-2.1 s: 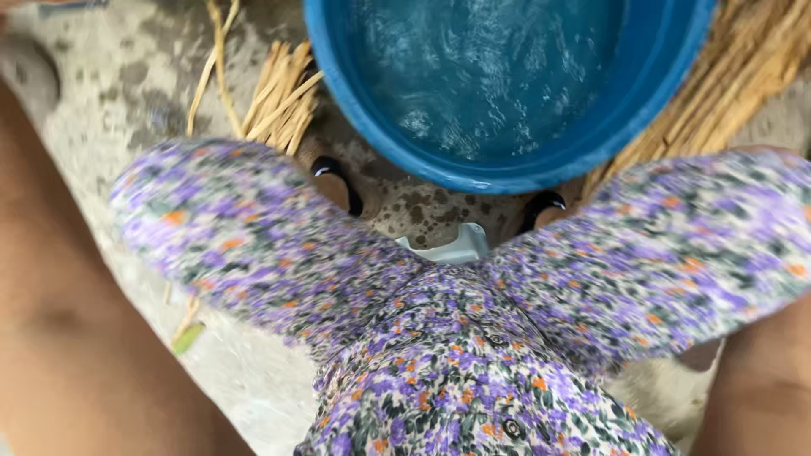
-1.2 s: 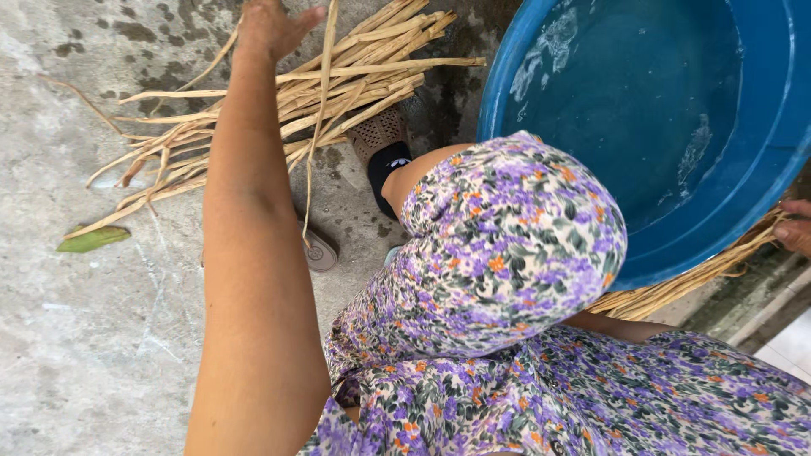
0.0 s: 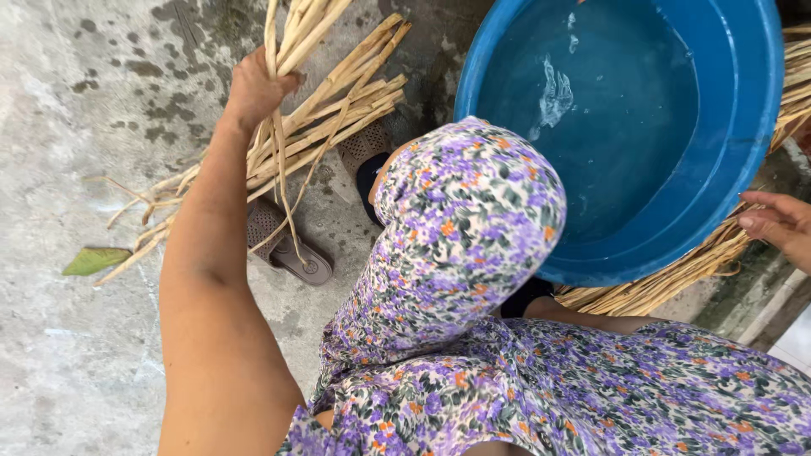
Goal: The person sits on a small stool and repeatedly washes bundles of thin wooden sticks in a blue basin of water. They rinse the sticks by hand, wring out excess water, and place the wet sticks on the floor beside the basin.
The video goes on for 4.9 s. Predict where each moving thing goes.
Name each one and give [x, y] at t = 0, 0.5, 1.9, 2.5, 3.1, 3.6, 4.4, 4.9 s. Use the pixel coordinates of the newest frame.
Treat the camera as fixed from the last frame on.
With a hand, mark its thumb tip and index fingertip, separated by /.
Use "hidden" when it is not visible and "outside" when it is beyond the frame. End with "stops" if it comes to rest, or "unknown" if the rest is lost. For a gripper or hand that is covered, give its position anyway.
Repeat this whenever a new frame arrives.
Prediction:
bundle of pale dried sticks: [291, 32] outside [676, 140] [587, 117] [586, 106] [649, 81] [616, 82] [621, 130]
left hand: [299, 81]/[291, 67] outside outside [500, 140]/[486, 125] [521, 150]/[508, 153] [536, 128]/[548, 136] [536, 123]/[543, 139] [512, 187]/[502, 182]
right hand: [738, 218]/[743, 192] [711, 200]/[709, 171] [615, 134]/[652, 124] [537, 170]/[559, 163] [533, 145]/[540, 139] [539, 141]/[545, 132] [533, 139]/[548, 133] [567, 124]/[585, 120]

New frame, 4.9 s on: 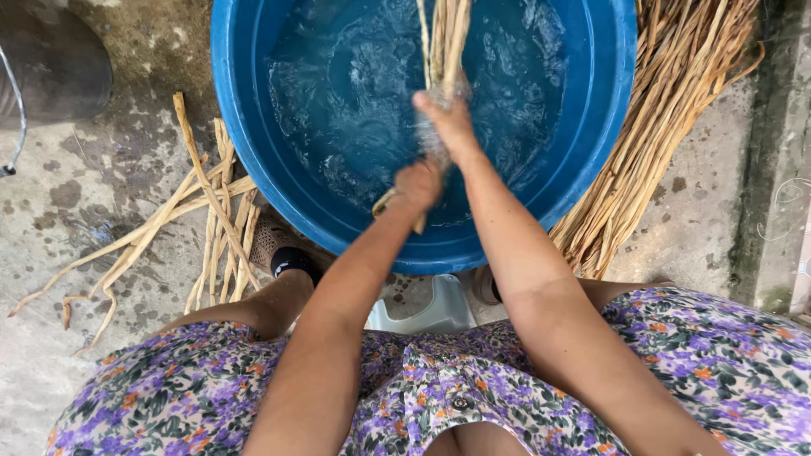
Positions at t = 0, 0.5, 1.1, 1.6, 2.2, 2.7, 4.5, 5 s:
bundle of pale dried sticks: [444, 70] [390, 90] [365, 89] [400, 109] [401, 93] [376, 117] [388, 128] [372, 120]
left hand: [437, 158]/[431, 156] [370, 83]/[407, 77] [352, 80]/[385, 78] [426, 118]/[408, 106] [370, 72]/[417, 77] [362, 90]/[407, 71] [368, 82]/[334, 50] [375, 114]/[358, 120]
right hand: [413, 87]/[438, 60] [363, 116]/[382, 99] [358, 114]/[371, 80] [434, 51]/[448, 47] [388, 88]/[423, 40] [363, 106]/[376, 89] [483, 50]/[480, 58] [429, 109]/[429, 123]

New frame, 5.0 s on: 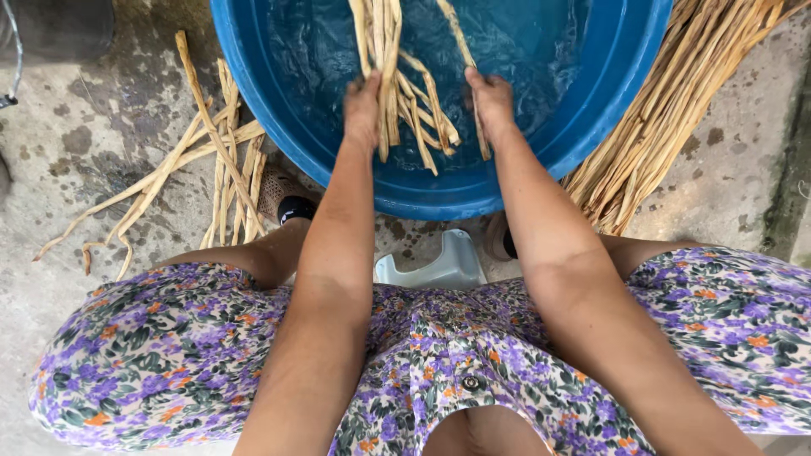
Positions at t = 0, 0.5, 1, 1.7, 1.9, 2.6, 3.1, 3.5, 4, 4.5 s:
bundle of pale dried sticks: [387, 63] [440, 52] [444, 74] [452, 75] [450, 73] [445, 79] [429, 76] [423, 59] [438, 38] [440, 96]
left hand: [390, 56]/[372, 67] [426, 46]/[451, 46] [426, 45]/[433, 35] [461, 125]/[456, 118] [459, 117]/[456, 108] [456, 128]/[447, 117] [454, 107]/[445, 111] [442, 122]/[438, 119] [464, 144]/[447, 143] [388, 177]/[377, 153]
right hand: [448, 49]/[448, 68] [448, 28]/[445, 31] [453, 58]/[445, 58] [449, 90]/[455, 83] [451, 95]/[459, 81] [453, 122]/[450, 110] [439, 118]/[430, 99] [446, 109]/[437, 101] [412, 79]/[433, 54] outside

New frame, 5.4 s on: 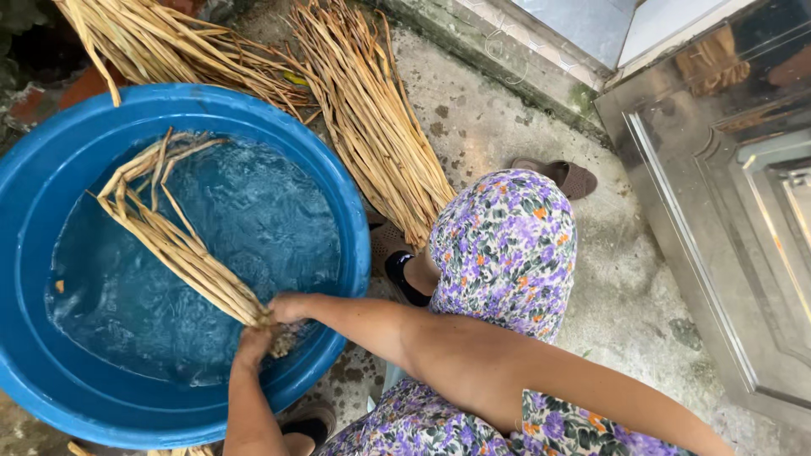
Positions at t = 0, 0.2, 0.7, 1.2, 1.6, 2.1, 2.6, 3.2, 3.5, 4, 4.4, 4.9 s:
bundle of pale dried sticks: [177, 247] [171, 249] [157, 247] [256, 298] [170, 295] [231, 300] [279, 291] [176, 309] [275, 270] [259, 290] [183, 297] [197, 268]
left hand: [284, 312]/[275, 308] [270, 310]/[263, 301] [264, 306]/[272, 317] [261, 382]/[271, 380] [211, 352]/[227, 359] [221, 393]/[239, 392] [297, 355]/[328, 371] [226, 339]/[258, 347] [297, 325]/[321, 334] [297, 323]/[324, 338] [220, 344]/[234, 353] [254, 311]/[245, 316]
right hand: [251, 322]/[245, 317] [249, 295]/[244, 294] [196, 322]/[206, 289] [225, 194]/[227, 205] [162, 312]/[169, 318] [246, 152]/[245, 175] [220, 226]/[218, 231] [177, 353]/[188, 351] [222, 198]/[223, 216] [206, 263]/[211, 267] [272, 159]/[267, 175] [237, 302]/[235, 296]

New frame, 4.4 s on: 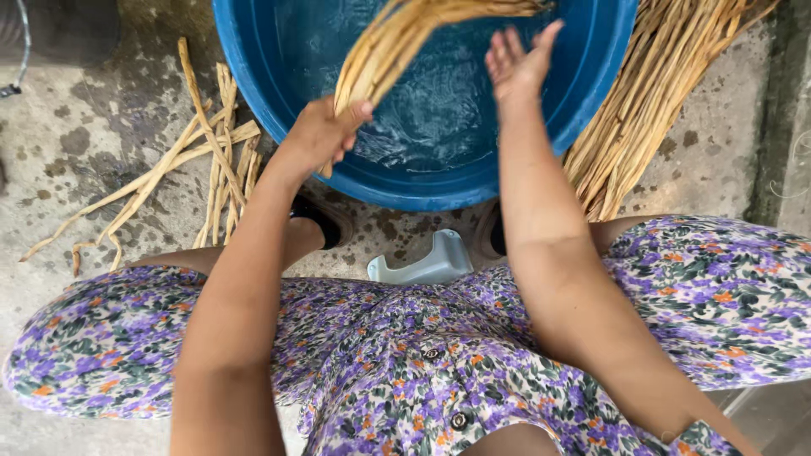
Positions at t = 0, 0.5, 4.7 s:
bundle of pale dried sticks: [209, 146] [209, 146] [229, 221]
left hand: [370, 112]/[362, 130] [383, 116]/[370, 112] [273, 179]/[228, 154]
right hand: [554, 19]/[528, 27] [391, 96]/[389, 89] outside

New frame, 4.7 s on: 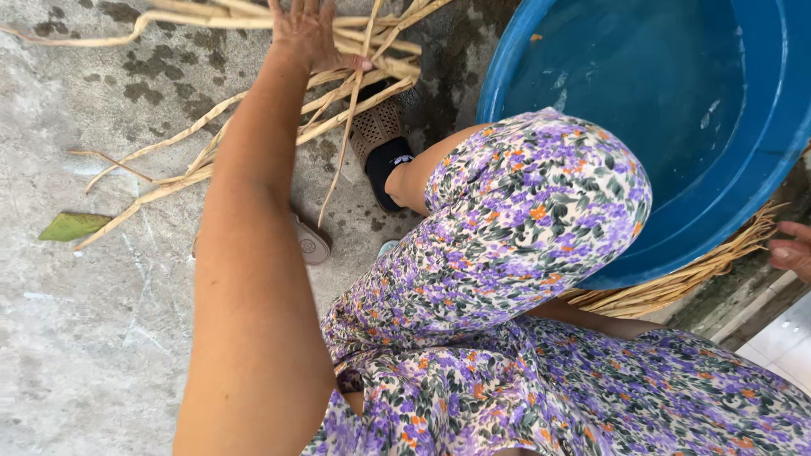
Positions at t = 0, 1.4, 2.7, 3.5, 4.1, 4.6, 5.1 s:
bundle of pale dried sticks: [304, 89] hidden [550, 82] [538, 109] [544, 96] [555, 90] [577, 77]
right hand: [753, 244]/[781, 216] [760, 178]/[774, 145] [560, 132]/[590, 124] [562, 108]/[550, 105] [554, 132]/[544, 130] [527, 127]/[541, 115] [555, 99]/[565, 94]

